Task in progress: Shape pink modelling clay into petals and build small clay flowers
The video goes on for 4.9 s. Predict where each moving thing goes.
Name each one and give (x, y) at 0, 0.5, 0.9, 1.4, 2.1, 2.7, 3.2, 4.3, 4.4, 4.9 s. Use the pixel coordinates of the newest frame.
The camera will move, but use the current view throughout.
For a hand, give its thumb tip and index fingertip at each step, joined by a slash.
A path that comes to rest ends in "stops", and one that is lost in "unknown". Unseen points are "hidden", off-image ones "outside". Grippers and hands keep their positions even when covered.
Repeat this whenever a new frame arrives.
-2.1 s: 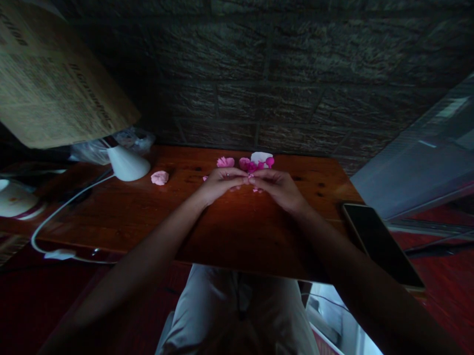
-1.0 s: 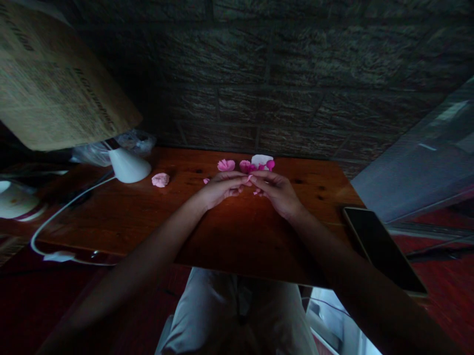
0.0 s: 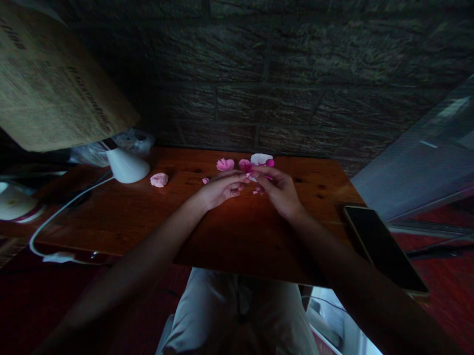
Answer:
light pink clay petal: (248, 177) (247, 180) (246, 181) (247, 180) (247, 179) (244, 176) (245, 174) (247, 201) stops
tiny pink clay piece: (255, 192) (255, 192) (255, 192) (255, 192) (255, 192) (255, 192) (255, 192) (253, 185) (251, 184) (249, 182)
left hand: (248, 177)/(246, 177) (250, 179)/(249, 180) (248, 181)/(250, 182) (249, 178)/(248, 181) (250, 180)/(251, 182) (246, 176)/(245, 177) (246, 176)/(246, 176) (250, 195)/(252, 192) (253, 191)/(252, 191) (248, 183)/(248, 187)
right hand: (252, 174)/(248, 171) (250, 178)/(249, 174) (249, 182)/(247, 177) (249, 181)/(247, 174) (249, 181)/(247, 174) (259, 190)/(256, 186) (344, 216)/(350, 200) (250, 183)/(247, 184) stops

